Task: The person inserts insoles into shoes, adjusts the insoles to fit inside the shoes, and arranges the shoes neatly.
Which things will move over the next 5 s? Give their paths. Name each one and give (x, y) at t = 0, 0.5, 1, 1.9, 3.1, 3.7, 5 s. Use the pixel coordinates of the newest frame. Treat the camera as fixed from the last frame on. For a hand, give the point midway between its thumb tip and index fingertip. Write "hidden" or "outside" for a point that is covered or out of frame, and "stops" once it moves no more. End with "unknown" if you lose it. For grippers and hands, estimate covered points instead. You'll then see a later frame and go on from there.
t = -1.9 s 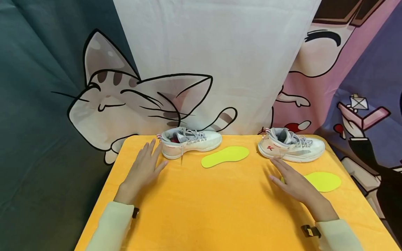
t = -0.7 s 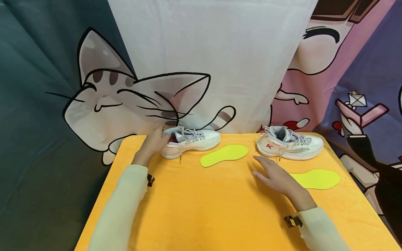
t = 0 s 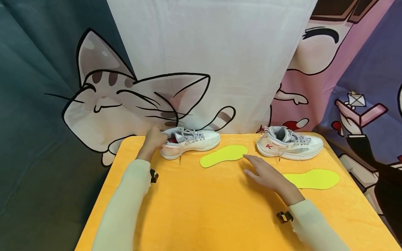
white sneaker: (190, 142) (188, 142) (198, 160) (206, 176) (203, 177) (207, 182) (211, 184)
left hand: (164, 135) (162, 133) (168, 148) (181, 163) (190, 164) (189, 178) (198, 182)
right hand: (243, 164) (240, 165) (236, 164) (229, 178) (225, 176) (227, 170) (228, 181)

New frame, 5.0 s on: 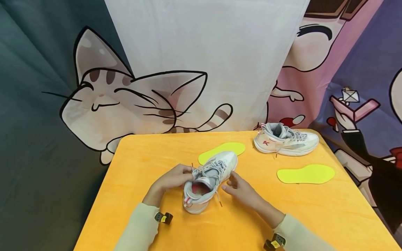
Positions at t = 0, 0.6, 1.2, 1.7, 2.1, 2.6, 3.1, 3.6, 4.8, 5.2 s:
white sneaker: (209, 181) (219, 186) (223, 189) (226, 191) (226, 192) (225, 191) (223, 190) stops
left hand: (196, 179) (210, 195) (212, 201) (225, 185) (225, 190) (225, 175) (222, 165) (222, 166) (218, 173) (218, 167)
right hand: (226, 178) (230, 175) (232, 179) (235, 177) (232, 188) (232, 190) (232, 190) (231, 186) (229, 177) (232, 180)

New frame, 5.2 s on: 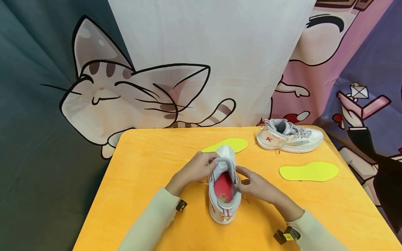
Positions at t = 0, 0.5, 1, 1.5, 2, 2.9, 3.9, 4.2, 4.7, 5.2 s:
left hand: (220, 163) (222, 160) (219, 157) (230, 163) (230, 162) (228, 158) (224, 163) (215, 162) (216, 174) (213, 174)
right hand: (233, 176) (234, 181) (234, 183) (232, 181) (232, 183) (234, 184) (231, 182) (235, 177) stops

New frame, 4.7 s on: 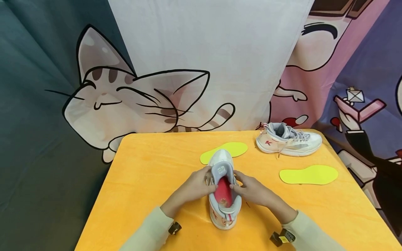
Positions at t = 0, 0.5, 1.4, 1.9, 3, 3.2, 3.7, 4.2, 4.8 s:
yellow insole: (224, 147) (224, 147) (224, 147) (224, 147) (224, 147) (224, 147) (224, 147) (227, 146) (216, 144)
left hand: (216, 177) (213, 177) (215, 176) (205, 153) (218, 141) (217, 143) (219, 146) (221, 147) (214, 139)
right hand: (230, 179) (232, 179) (232, 179) (235, 178) (238, 180) (244, 180) (246, 179) (247, 177) (248, 174)

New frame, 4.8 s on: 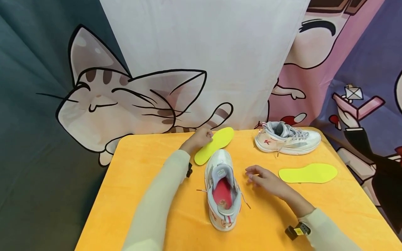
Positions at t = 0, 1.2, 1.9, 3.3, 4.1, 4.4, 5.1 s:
yellow insole: (214, 146) (205, 148) (213, 148) (220, 156) (225, 154) (226, 152) (228, 148)
left hand: (212, 139) (199, 142) (204, 145) (209, 136) stops
right hand: (247, 174) (238, 155) (222, 151) (226, 160) (225, 149) (221, 146) (224, 146)

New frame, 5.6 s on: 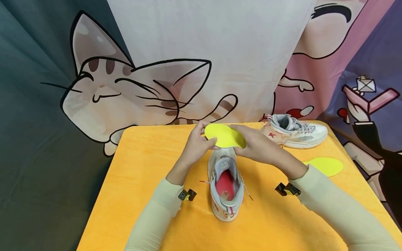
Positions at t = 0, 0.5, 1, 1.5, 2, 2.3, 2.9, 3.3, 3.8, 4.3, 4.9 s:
white sneaker: (225, 183) (225, 183) (225, 183) (225, 183) (226, 183) (227, 182) (227, 183) (226, 183) (227, 183) (225, 179) (222, 163)
yellow insole: (234, 139) (235, 139) (244, 140) (249, 143) (250, 144) (250, 145) (251, 147) (252, 148) (253, 146) (256, 145) (258, 139)
left hand: (216, 133) (218, 134) (218, 151) (218, 171) (218, 176) (220, 176) (221, 175) (220, 175) (216, 172) (209, 164) (210, 151)
right hand: (232, 137) (233, 138) (241, 140) (247, 144) (249, 145) (249, 147) (250, 148) (251, 149) (253, 148) (256, 147) (259, 139)

